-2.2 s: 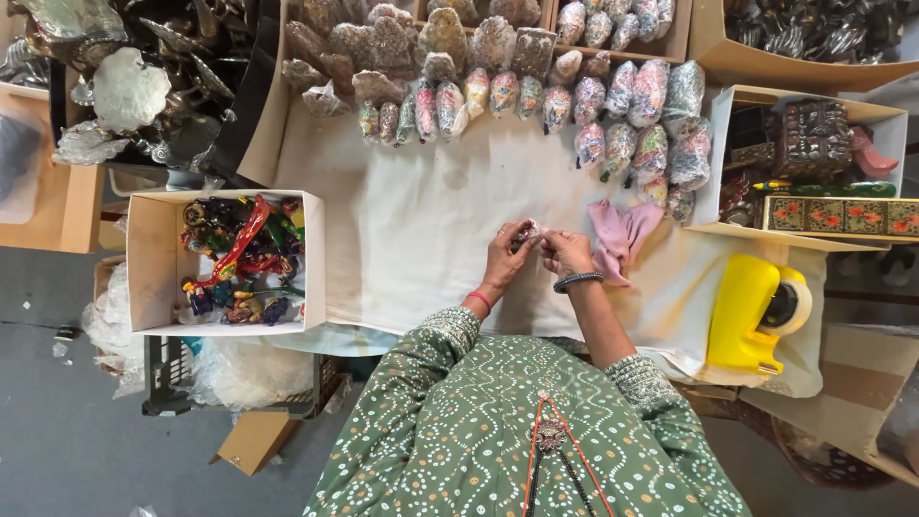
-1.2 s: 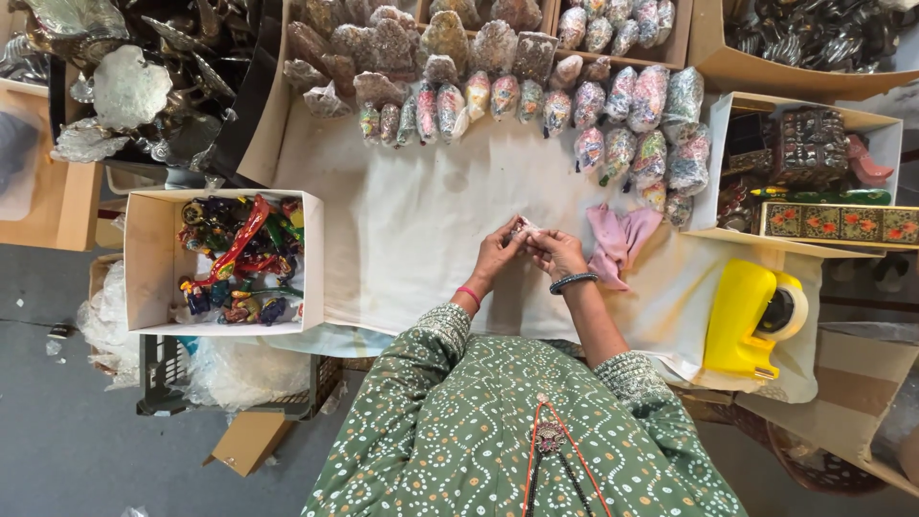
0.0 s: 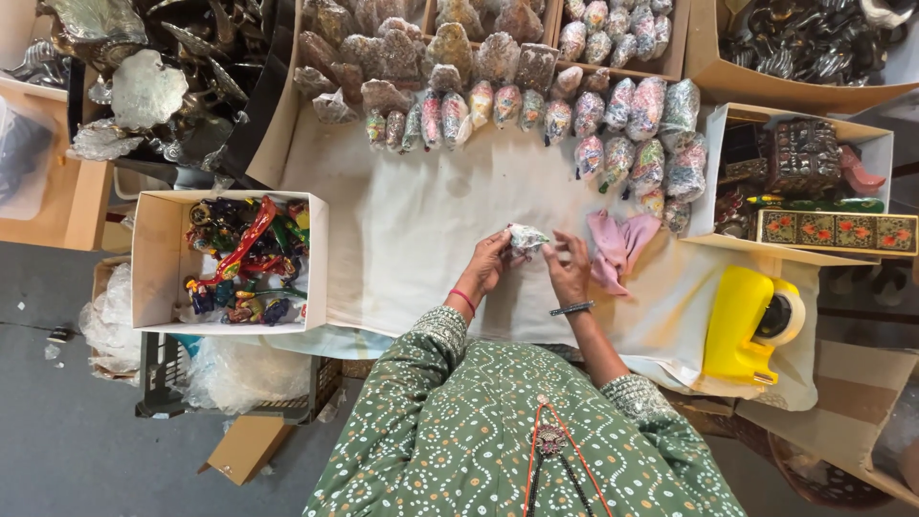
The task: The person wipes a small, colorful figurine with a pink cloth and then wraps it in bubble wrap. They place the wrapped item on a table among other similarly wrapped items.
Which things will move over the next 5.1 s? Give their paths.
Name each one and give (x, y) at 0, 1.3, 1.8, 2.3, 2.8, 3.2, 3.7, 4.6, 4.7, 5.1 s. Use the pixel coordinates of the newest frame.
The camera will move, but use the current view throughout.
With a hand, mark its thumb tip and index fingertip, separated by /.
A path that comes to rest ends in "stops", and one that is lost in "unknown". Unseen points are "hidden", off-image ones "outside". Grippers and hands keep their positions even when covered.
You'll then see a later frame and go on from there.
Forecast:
left hand: (507, 230)/(518, 229) (511, 230)/(516, 219) (530, 247)/(534, 223) (533, 245)/(526, 223) (527, 247)/(527, 226) (530, 253)/(530, 223) (521, 249)/(521, 222) (520, 248)/(516, 214) (518, 247)/(516, 215) (512, 244)/(514, 217)
right hand: (544, 247)/(554, 233) (558, 237)/(552, 230) (558, 233)/(547, 232) (548, 253)/(553, 228) (544, 252)/(536, 235) (535, 244)/(535, 237) (529, 245)/(528, 234) (525, 240)/(527, 237) (526, 237)/(524, 234) (519, 236)/(523, 235)

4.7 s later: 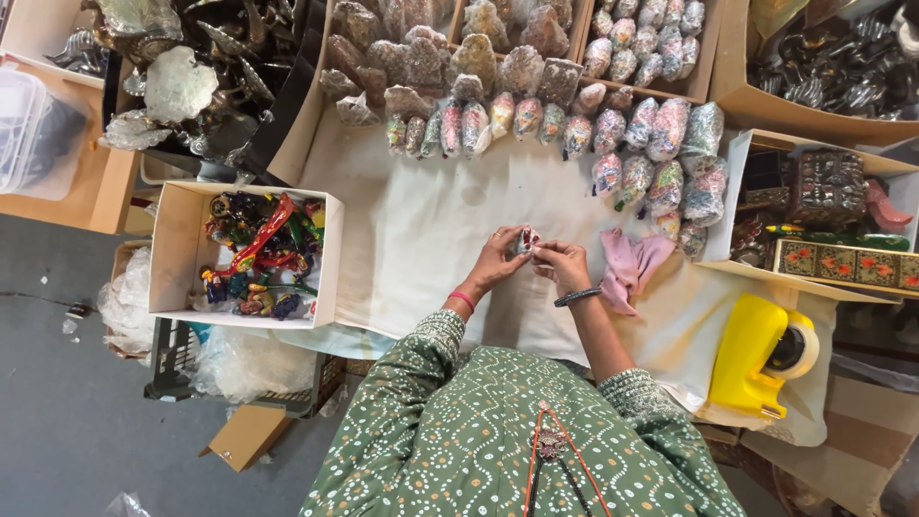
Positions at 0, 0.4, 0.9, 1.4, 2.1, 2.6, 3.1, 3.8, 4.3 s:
right hand: (538, 248)/(537, 245) (531, 246)/(536, 246) (528, 245)/(532, 243) (524, 260)/(527, 244) (517, 258)/(517, 254) (524, 243)/(526, 244) (527, 242)/(532, 240) (531, 254)/(525, 233) (595, 289)/(596, 277)

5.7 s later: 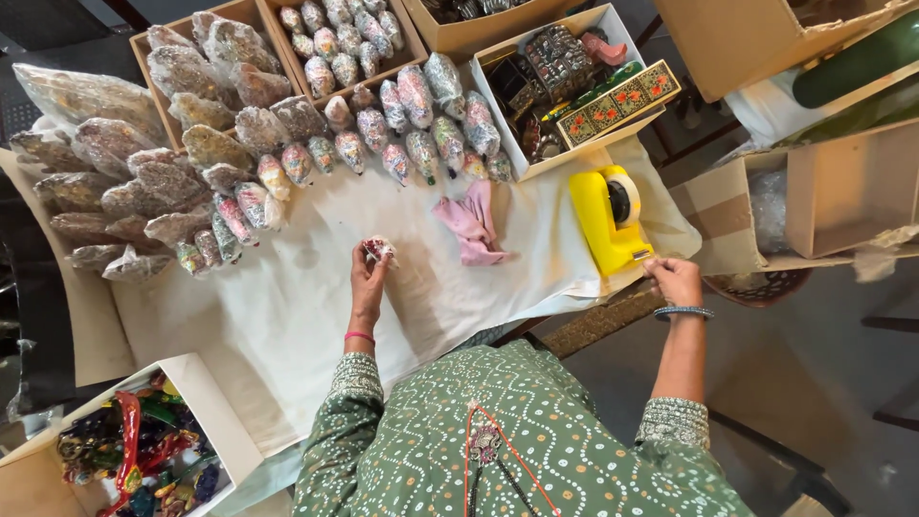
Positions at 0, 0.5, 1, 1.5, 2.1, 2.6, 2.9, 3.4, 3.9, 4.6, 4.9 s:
piece of clear tape: (643, 261) (633, 285) (393, 251) (387, 248) hidden hidden hidden hidden hidden hidden hidden
left hand: (386, 256)/(373, 237) (387, 255)/(373, 237) (390, 259)/(373, 239) (390, 263)/(374, 240) (382, 259)/(371, 240) (373, 257)/(365, 241) (372, 256)/(365, 240) (372, 249)/(364, 233) (369, 245)/(365, 238) (349, 257)/(345, 250) (357, 258)/(353, 251)
right hand: (647, 259)/(645, 265) (633, 279)/(633, 277) (395, 251)/(393, 245) (388, 251)/(390, 239) (379, 252)/(387, 240) (388, 235)/(395, 245) (385, 238)/(389, 235) (390, 228)/(387, 227) (387, 251)/(385, 243) (377, 261)/(377, 242) (377, 264)/(378, 249)

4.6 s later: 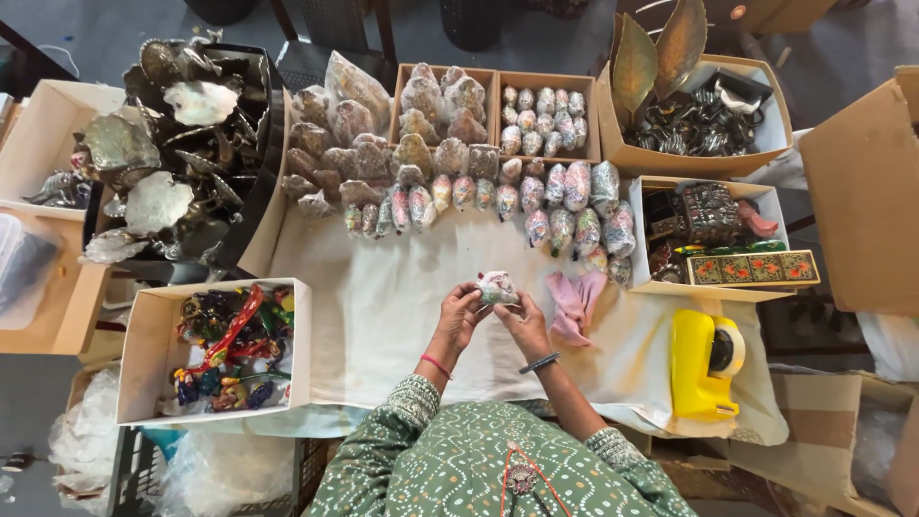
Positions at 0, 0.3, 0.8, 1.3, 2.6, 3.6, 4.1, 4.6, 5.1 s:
left hand: (477, 291)/(475, 285) (482, 295)/(481, 289) (483, 300)/(485, 296) (493, 301)/(494, 290) (486, 297)/(477, 290) (493, 304)/(485, 298) (494, 314)/(487, 300) (495, 306)/(492, 288) (493, 305)/(488, 286)

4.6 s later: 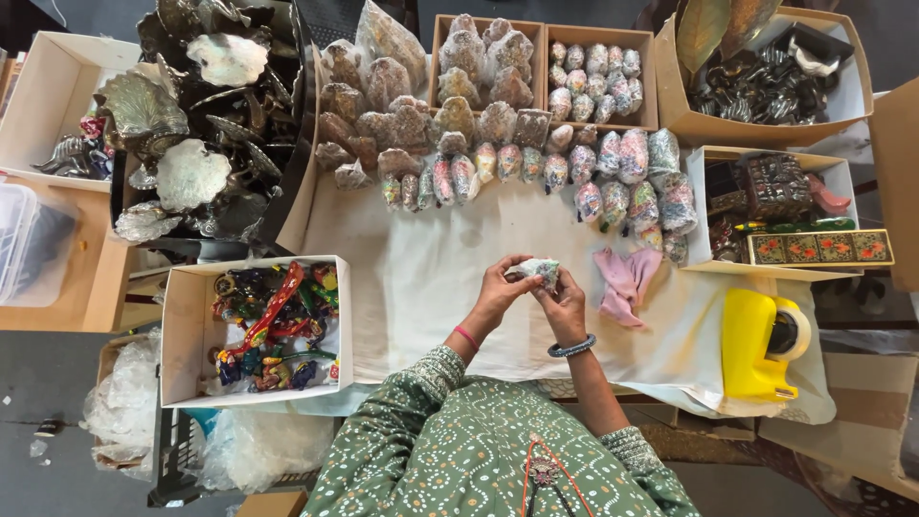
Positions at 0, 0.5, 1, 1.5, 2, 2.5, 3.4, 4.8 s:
small colorful figurine in bubble wrap: (537, 271) (536, 269) (539, 272) (573, 257) (561, 202) (557, 193) (554, 206) (555, 228)
left hand: (538, 278)/(533, 259) (537, 278)/(530, 256) (538, 285)/(530, 254) (489, 260)/(475, 245) (482, 271)/(468, 253) (483, 274)/(468, 255) stops
right hand: (534, 284)/(544, 260) (542, 277)/(546, 263) (546, 277)/(548, 269) (576, 268)/(584, 257) (559, 228)/(574, 219) (555, 217)/(567, 207) (565, 247)/(580, 232) (573, 238)/(578, 238)

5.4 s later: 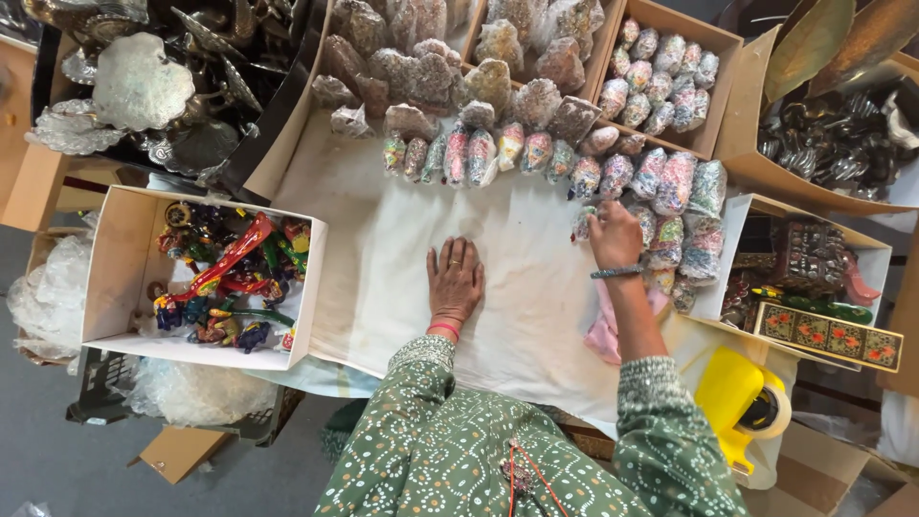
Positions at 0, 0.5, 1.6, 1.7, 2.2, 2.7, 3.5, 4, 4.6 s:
small colorful figurine in bubble wrap: (586, 223) (589, 237) (590, 212) (590, 212) (603, 199) stops
pink cloth: (610, 325) (610, 325) (610, 325) (610, 325) (640, 304) (491, 331) (487, 319) (602, 304) (598, 301)
left hand: (480, 267)/(469, 240) (478, 265)/(466, 240) (482, 265)/(471, 240) (483, 264)/(471, 239) (485, 258)/(474, 233) (465, 327)/(471, 296) (250, 293)/(251, 282) (202, 282)/(201, 283) (208, 263)/(209, 253)
right hand: (588, 214)/(601, 209) (571, 255)/(595, 251) (576, 223)/(579, 226) (576, 223)/(581, 226) (606, 297)/(643, 291) (491, 337)/(489, 315) (523, 303)/(511, 287) (590, 308)/(607, 300) (590, 305)/(608, 296)

